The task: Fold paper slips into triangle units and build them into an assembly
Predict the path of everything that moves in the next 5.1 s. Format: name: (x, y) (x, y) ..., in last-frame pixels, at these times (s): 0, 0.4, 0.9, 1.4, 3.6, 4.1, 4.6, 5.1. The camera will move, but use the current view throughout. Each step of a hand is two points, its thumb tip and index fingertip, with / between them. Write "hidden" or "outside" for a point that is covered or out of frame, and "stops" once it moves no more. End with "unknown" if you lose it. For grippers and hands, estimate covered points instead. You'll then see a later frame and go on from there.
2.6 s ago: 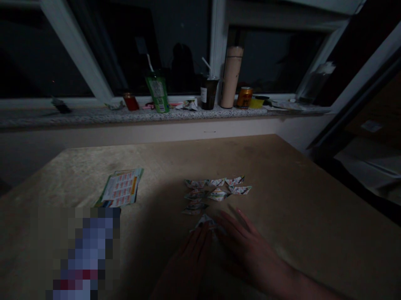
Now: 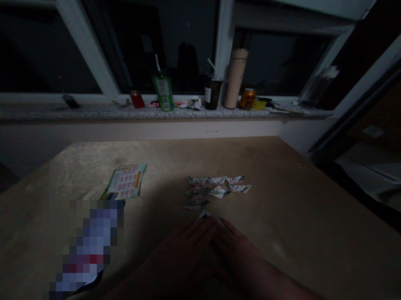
folded printed paper slip: (206, 217) (207, 215) (216, 227) (216, 222) (204, 219) (202, 218) (198, 215) (200, 218)
left hand: (208, 267)/(218, 228) (213, 273)/(219, 229) (207, 274)/(222, 229) (204, 257)/(220, 231) unknown
right hand: (212, 270)/(201, 231) (213, 270)/(202, 231) (220, 224)/(220, 224) (217, 232)/(210, 219) (220, 223)/(214, 221) (216, 222)/(211, 218) (220, 222)/(207, 221) (213, 233)/(208, 224)

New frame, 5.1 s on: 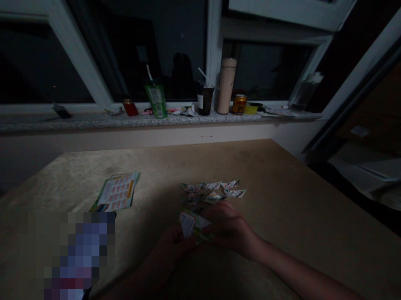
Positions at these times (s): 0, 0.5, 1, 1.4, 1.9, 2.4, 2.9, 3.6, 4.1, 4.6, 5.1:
folded printed paper slip: (194, 227) (196, 228) (195, 230) (197, 229) (201, 234) (203, 233) (205, 234) (204, 227) (207, 222) (208, 222) (207, 227)
left hand: (199, 237)/(201, 234) (199, 240)/(200, 235) (200, 242)/(200, 237) (199, 236)/(202, 233) (198, 232)/(200, 240) (196, 228)/(199, 241) (195, 232)/(199, 246) (191, 225)/(199, 230) (195, 229)/(200, 222) (197, 246)/(203, 233) (197, 243)/(196, 242)
right hand: (207, 243)/(203, 234) (206, 239)/(214, 222) (207, 232)/(211, 248) (208, 228)/(220, 246) (210, 224)/(218, 242) (211, 219)/(224, 238) (212, 216)/(219, 236) (209, 220)/(201, 229) (200, 229)/(196, 224) (203, 229)/(199, 226) (200, 235)/(200, 233)

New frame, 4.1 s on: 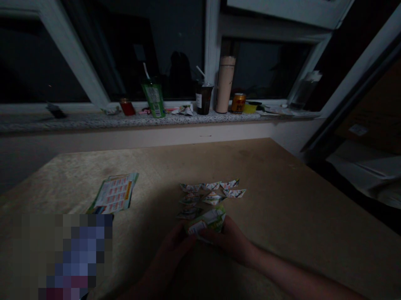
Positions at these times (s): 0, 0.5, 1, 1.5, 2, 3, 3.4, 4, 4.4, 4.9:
folded printed paper slip: (207, 223) (208, 223) (206, 228) (208, 230) (208, 230) (207, 230) (207, 231) (199, 233) (199, 233) (200, 238)
left hand: (195, 231)/(199, 223) (197, 248)/(202, 234) (197, 245)/(196, 244) (192, 239)/(191, 253) (197, 244)/(193, 261) (188, 237)/(192, 255) (195, 241)/(190, 260) (185, 232)/(185, 242) (191, 230)/(194, 242) (194, 233)/(197, 244)
right hand: (199, 231)/(196, 225) (202, 231)/(199, 228) (200, 238)/(200, 235) (198, 246)/(197, 245) (198, 248)/(196, 247) (199, 244)/(197, 245) (198, 247)/(194, 251) (213, 224)/(211, 235) (210, 227)/(207, 235) (209, 233)/(213, 244)

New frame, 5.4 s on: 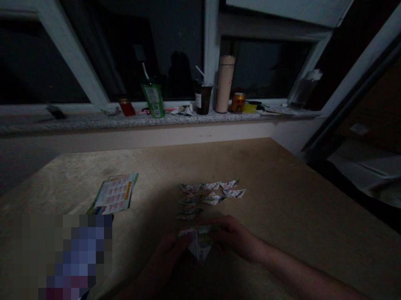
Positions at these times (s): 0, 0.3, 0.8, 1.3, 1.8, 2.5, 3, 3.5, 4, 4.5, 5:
folded printed paper slip: (199, 243) (200, 247) (195, 255) (195, 249) (198, 252) (200, 246) (200, 239) (198, 242) (199, 254) (198, 242) (200, 244)
left hand: (193, 233)/(195, 249) (196, 239)/(191, 257) (197, 246)/(201, 255) (186, 245)/(203, 256) (191, 239)/(202, 260) (188, 232)/(189, 265) (186, 236)/(193, 252) (189, 230)/(191, 233) (194, 238)/(197, 242) (192, 231)/(197, 240) (193, 232)/(197, 240)
right hand: (208, 236)/(194, 234) (206, 240)/(192, 236) (202, 246)/(188, 242) (205, 241)/(191, 238) (208, 242)/(193, 243) (212, 239)/(195, 241) (208, 223)/(217, 244) (205, 228)/(211, 248) (202, 245)/(216, 255) (204, 234)/(205, 245) (205, 236)/(209, 247)

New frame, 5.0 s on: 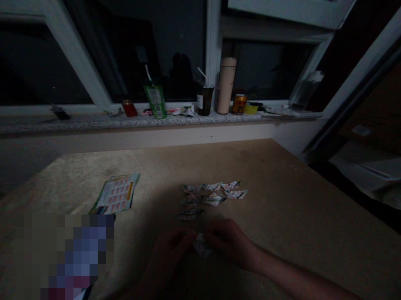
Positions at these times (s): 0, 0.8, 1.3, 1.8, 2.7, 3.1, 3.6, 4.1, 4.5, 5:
folded printed paper slip: (201, 245) (203, 248) (202, 239) (202, 237) (202, 233) (203, 227) (200, 222) (200, 229) (199, 226) (197, 224)
left hand: (194, 233)/(198, 241) (193, 233)/(195, 245) (189, 226)/(194, 237) (187, 225)/(191, 243) (185, 222)/(193, 236) (179, 218)/(193, 226) (185, 228)/(200, 250) (188, 223)/(200, 241) (193, 226)/(196, 235) (195, 228)/(199, 230)
right hand: (206, 237)/(210, 248) (202, 237)/(216, 250) (205, 229)/(221, 241) (208, 224)/(226, 234) (213, 220)/(225, 230) (214, 215)/(225, 226) (218, 232)/(219, 234) (216, 243)/(214, 242) (215, 242)/(212, 239) (207, 229)/(218, 243)

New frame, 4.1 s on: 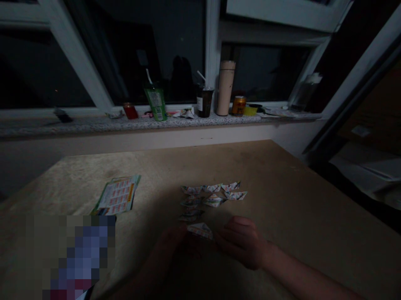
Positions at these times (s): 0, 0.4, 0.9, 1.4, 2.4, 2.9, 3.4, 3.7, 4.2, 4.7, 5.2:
left hand: (189, 224)/(201, 242) (194, 227)/(197, 236) (196, 229)/(200, 231) (196, 229)/(200, 237) (197, 232)/(200, 241) (198, 234)/(200, 242) (199, 237)/(202, 246) (200, 238)/(201, 253) (199, 236)/(202, 244) (197, 232)/(203, 236) (198, 232)/(202, 234)
right hand: (216, 244)/(215, 243) (215, 243)/(212, 240) (207, 230)/(218, 244) (215, 216)/(208, 240) (211, 232)/(208, 250) (208, 233)/(217, 250) (209, 237)/(224, 252) (208, 240)/(226, 249) (207, 240)/(228, 249) (209, 232)/(223, 245) (212, 226)/(230, 237)

